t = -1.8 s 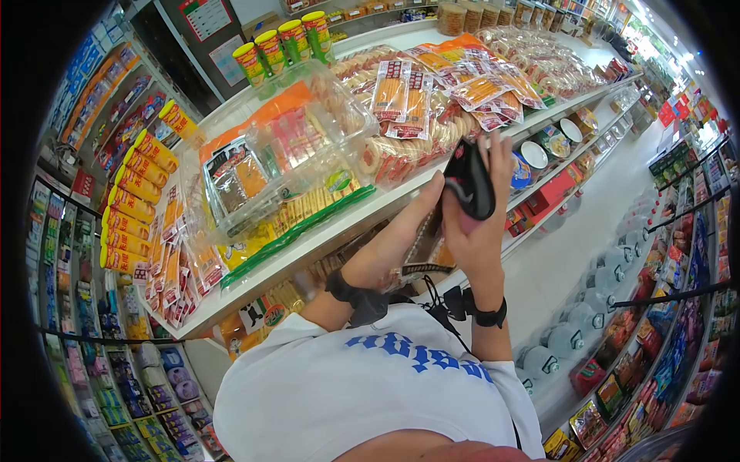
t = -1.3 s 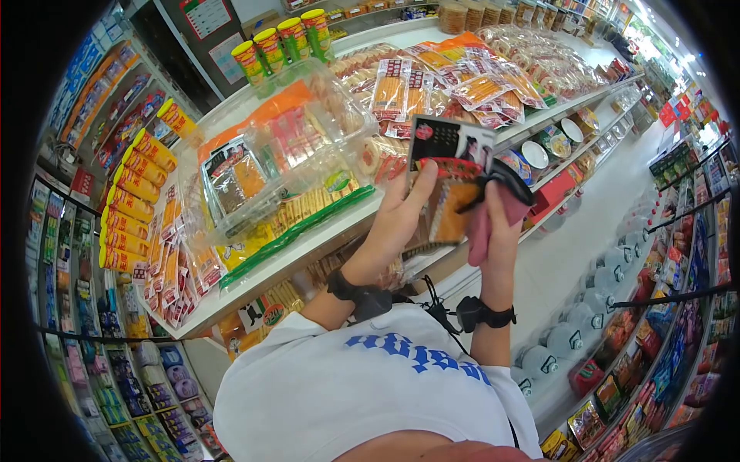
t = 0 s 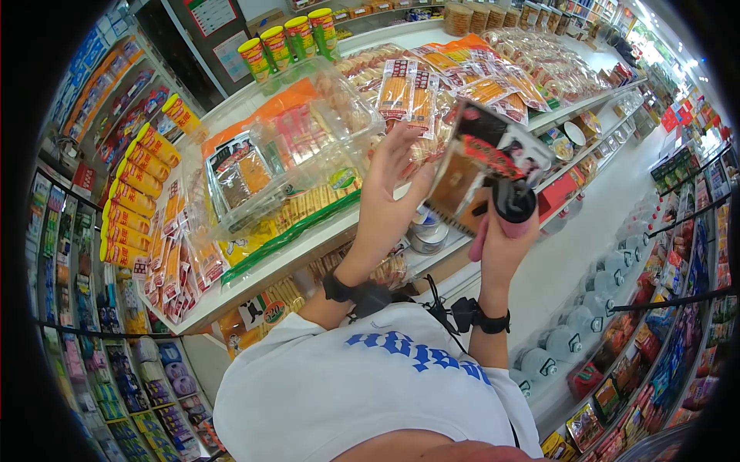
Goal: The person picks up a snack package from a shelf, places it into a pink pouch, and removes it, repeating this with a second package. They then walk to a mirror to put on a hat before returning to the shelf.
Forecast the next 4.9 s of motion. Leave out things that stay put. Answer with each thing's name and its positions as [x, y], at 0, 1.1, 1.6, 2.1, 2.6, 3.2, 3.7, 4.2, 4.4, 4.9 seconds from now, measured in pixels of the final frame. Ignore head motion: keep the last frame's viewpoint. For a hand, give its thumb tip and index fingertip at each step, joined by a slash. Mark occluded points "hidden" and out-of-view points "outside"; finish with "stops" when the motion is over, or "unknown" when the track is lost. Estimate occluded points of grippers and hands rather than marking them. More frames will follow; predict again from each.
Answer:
pink cloth pouch with black trim: [506, 210] [485, 241] [437, 261] [414, 291] [478, 248] [524, 222] [530, 222] [512, 221] [510, 223] [497, 215]
black and orange snack package: [480, 167] [456, 162] [341, 259] [330, 303] [278, 313] [300, 303] [300, 303] [300, 303] [300, 303] hidden
black and orange snack package: hidden [370, 248] [370, 248] [370, 248] [370, 248] [370, 248] [381, 245] [388, 254] [389, 253] [284, 304]
left hand: [434, 171]/[404, 124] [444, 233]/[425, 187] [360, 274]/[365, 252] [340, 314]/[339, 299] [284, 316]/[279, 316] [373, 271]/[362, 260] [397, 262]/[379, 238] [403, 272]/[386, 253] [398, 273]/[386, 255] [304, 308]/[297, 289]
right hand: [483, 207]/[503, 185] [466, 240]/[481, 215] [430, 251]/[432, 237] [394, 291]/[397, 275] [463, 247]/[471, 225] [525, 203]/[521, 199] [530, 203]/[526, 197] [511, 202]/[506, 198] [508, 204]/[501, 201] [495, 197]/[489, 191]

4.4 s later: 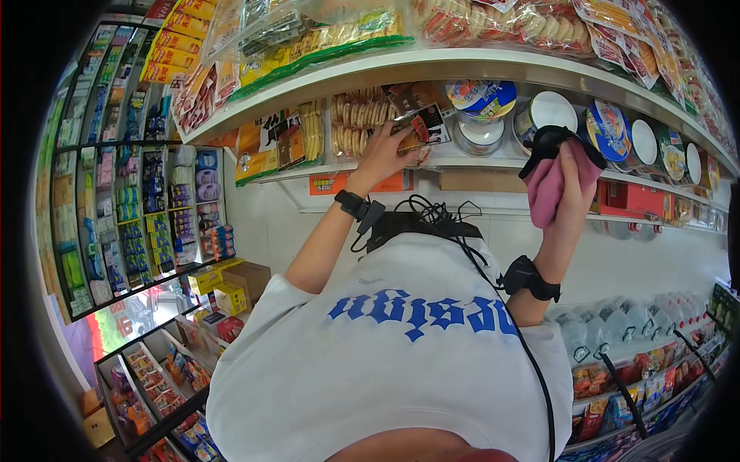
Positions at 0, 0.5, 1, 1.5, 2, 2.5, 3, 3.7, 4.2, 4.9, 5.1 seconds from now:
pink cloth pouch with black trim: [557, 173] [546, 150] [533, 127] [522, 102] [474, 89] [354, 81] [289, 70] [266, 109] [239, 117] [270, 91] [228, 122]
black and orange snack package: [419, 128] [286, 137] [283, 150] stops
black and orange snack package: [270, 2] [270, 2] [270, 2] outside outside [329, 62] [240, 141] [318, 137] [249, 116] [247, 88] [216, 94]
left hand: [413, 152]/[410, 127] [303, 147]/[305, 125] [320, 154]/[317, 138] outside outside [306, 131]/[252, 75] [200, 169]/[197, 146] [298, 131]/[289, 107] [180, 140]/[190, 103] [182, 125]/[163, 127] [198, 120]/[197, 95]
right hand: [567, 147]/[564, 139] [555, 125]/[554, 115] [537, 95]/[540, 89] [572, 97]/[550, 78] [518, 60]/[493, 50] [320, 74]/[325, 56] [281, 78]/[284, 82] [267, 122]/[247, 99] [249, 143]/[206, 102] [265, 109]/[255, 97] [239, 136]/[195, 105]

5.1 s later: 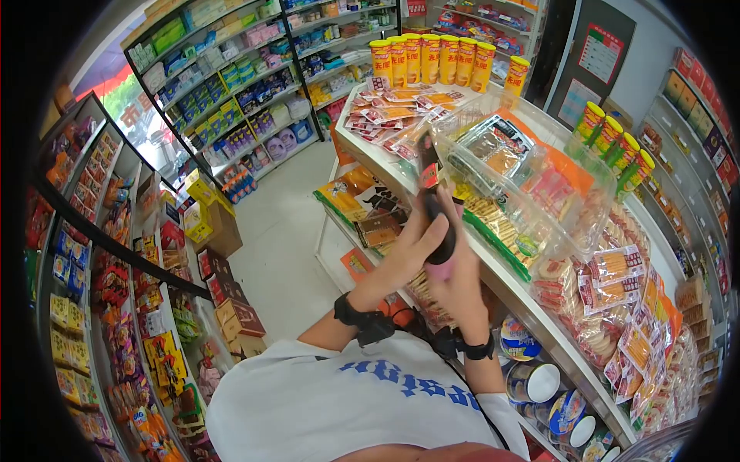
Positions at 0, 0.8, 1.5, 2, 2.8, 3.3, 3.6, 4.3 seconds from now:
pink cloth pouch with black trim: [441, 237] [461, 237] [478, 237] [499, 242] [530, 255] [534, 261] [535, 260] [536, 266]
black and orange snack package: [430, 179] [415, 193] [422, 198] [451, 246] [394, 224] [397, 223] [400, 221] hidden
left hand: [436, 213]/[437, 178] [401, 193]/[418, 184] [428, 207]/[435, 195] [453, 253]/[453, 243] [392, 228]/[390, 215] [382, 246]/[383, 216] [394, 242]/[395, 223] [501, 162]/[490, 144]
right hand: [431, 249]/[443, 199] [437, 242]/[445, 223] [447, 249]/[469, 209] [502, 235]/[487, 224] [524, 250]/[533, 235] [529, 255]/[538, 240] [528, 255]/[537, 241] [533, 259]/[542, 247]

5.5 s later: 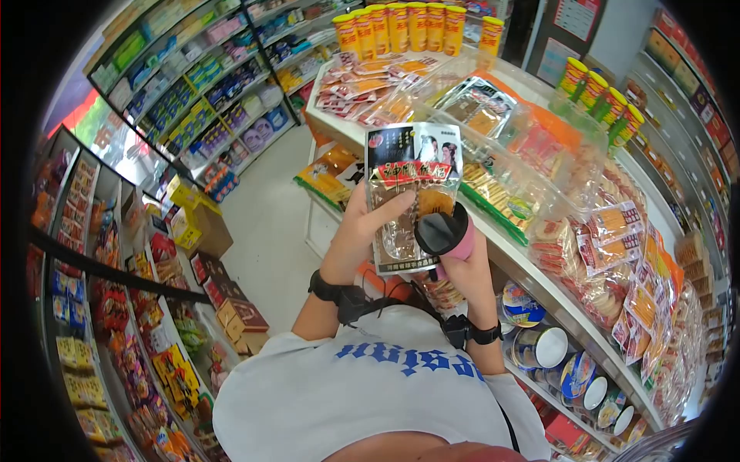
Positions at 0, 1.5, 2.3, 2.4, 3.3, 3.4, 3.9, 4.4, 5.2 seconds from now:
pink cloth pouch with black trim: [446, 233] [388, 238] [462, 218] [468, 215] [468, 206] [490, 194] [439, 208] [431, 225] [481, 216]
black and orange snack package: [413, 196] [408, 172] [425, 186] [435, 177] [449, 245] [457, 240] [401, 160] [419, 155] [407, 156]
left hand: [408, 197]/[407, 172] [371, 153]/[405, 138] [386, 154]/[406, 139] [410, 154]/[384, 118] [463, 227]/[472, 223] [463, 215]/[469, 216] [346, 150]/[389, 129] [431, 179]/[427, 156] [389, 168]/[408, 167]
right hand: [433, 238]/[434, 214] [389, 266]/[377, 200] [438, 221]/[447, 192] [445, 222]/[459, 194] [458, 202]/[463, 180] [469, 193]/[474, 172] [417, 220]/[445, 166] [421, 234]/[435, 183] [452, 219]/[462, 202]

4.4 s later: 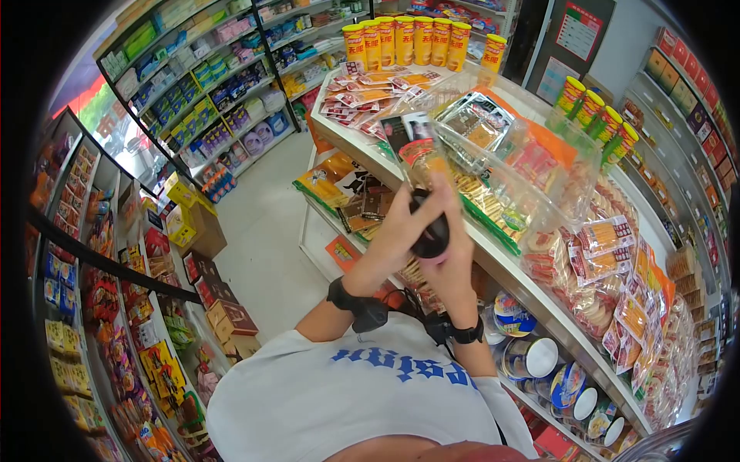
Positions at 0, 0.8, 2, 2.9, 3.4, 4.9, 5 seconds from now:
pink cloth pouch with black trim: [429, 229] [477, 223] [476, 220] [462, 229] [484, 225] [506, 248] [506, 246]
black and orange snack package: [421, 162] [410, 162] [424, 233] [420, 236] [359, 201] hidden hidden
black and orange snack package: [475, 124] [475, 124] [475, 124] [475, 124] [475, 124] [495, 121] [494, 124]
left hand: [432, 185]/[428, 164] [393, 172]/[410, 173] [432, 213]/[450, 199] [428, 194]/[427, 217] [347, 174]/[353, 181] [477, 140]/[470, 124] [472, 139]/[467, 121]
right hand: [419, 237]/[436, 188] [449, 225]/[459, 209] [455, 227]/[464, 202] [450, 222]/[470, 190] [473, 226]/[479, 216] [506, 243]/[492, 255] [496, 245]/[498, 250]

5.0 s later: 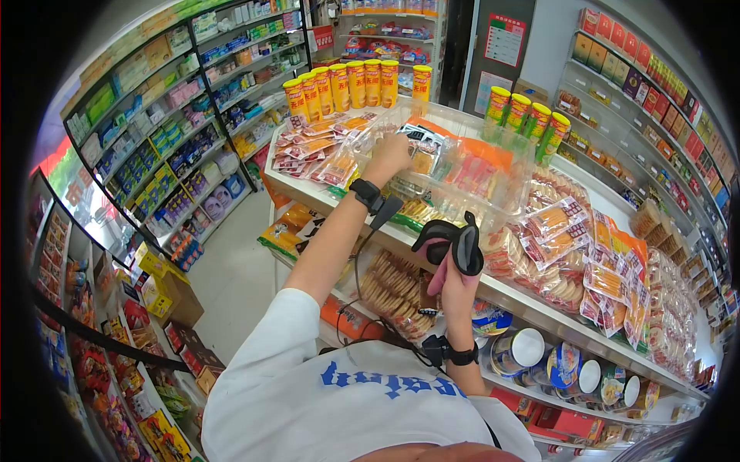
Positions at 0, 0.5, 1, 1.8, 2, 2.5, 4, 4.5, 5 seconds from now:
pink cloth pouch with black trim: [452, 248] [473, 248] [386, 266] [292, 237] [315, 220] [307, 237] [274, 252] [268, 229] [211, 145]
black and orange snack package: [421, 148] [403, 122] [350, 225] [297, 228] [296, 235] [281, 204] [259, 237] hidden hidden
left hand: [409, 167]/[402, 151] [407, 137]/[400, 121] [341, 250]/[345, 213] [308, 261]/[326, 243] [302, 241]/[319, 247] [269, 183]/[295, 182] [145, 251]/[154, 247] [156, 211]/[163, 212] [198, 148]/[211, 140]
right hand: [443, 250]/[446, 254] [493, 245]/[486, 233] [369, 273]/[374, 262] [291, 235]/[292, 213] [303, 232]/[313, 208] [296, 249]/[317, 209] [268, 258]/[275, 248] [262, 234]/[273, 226] [212, 149]/[214, 140]

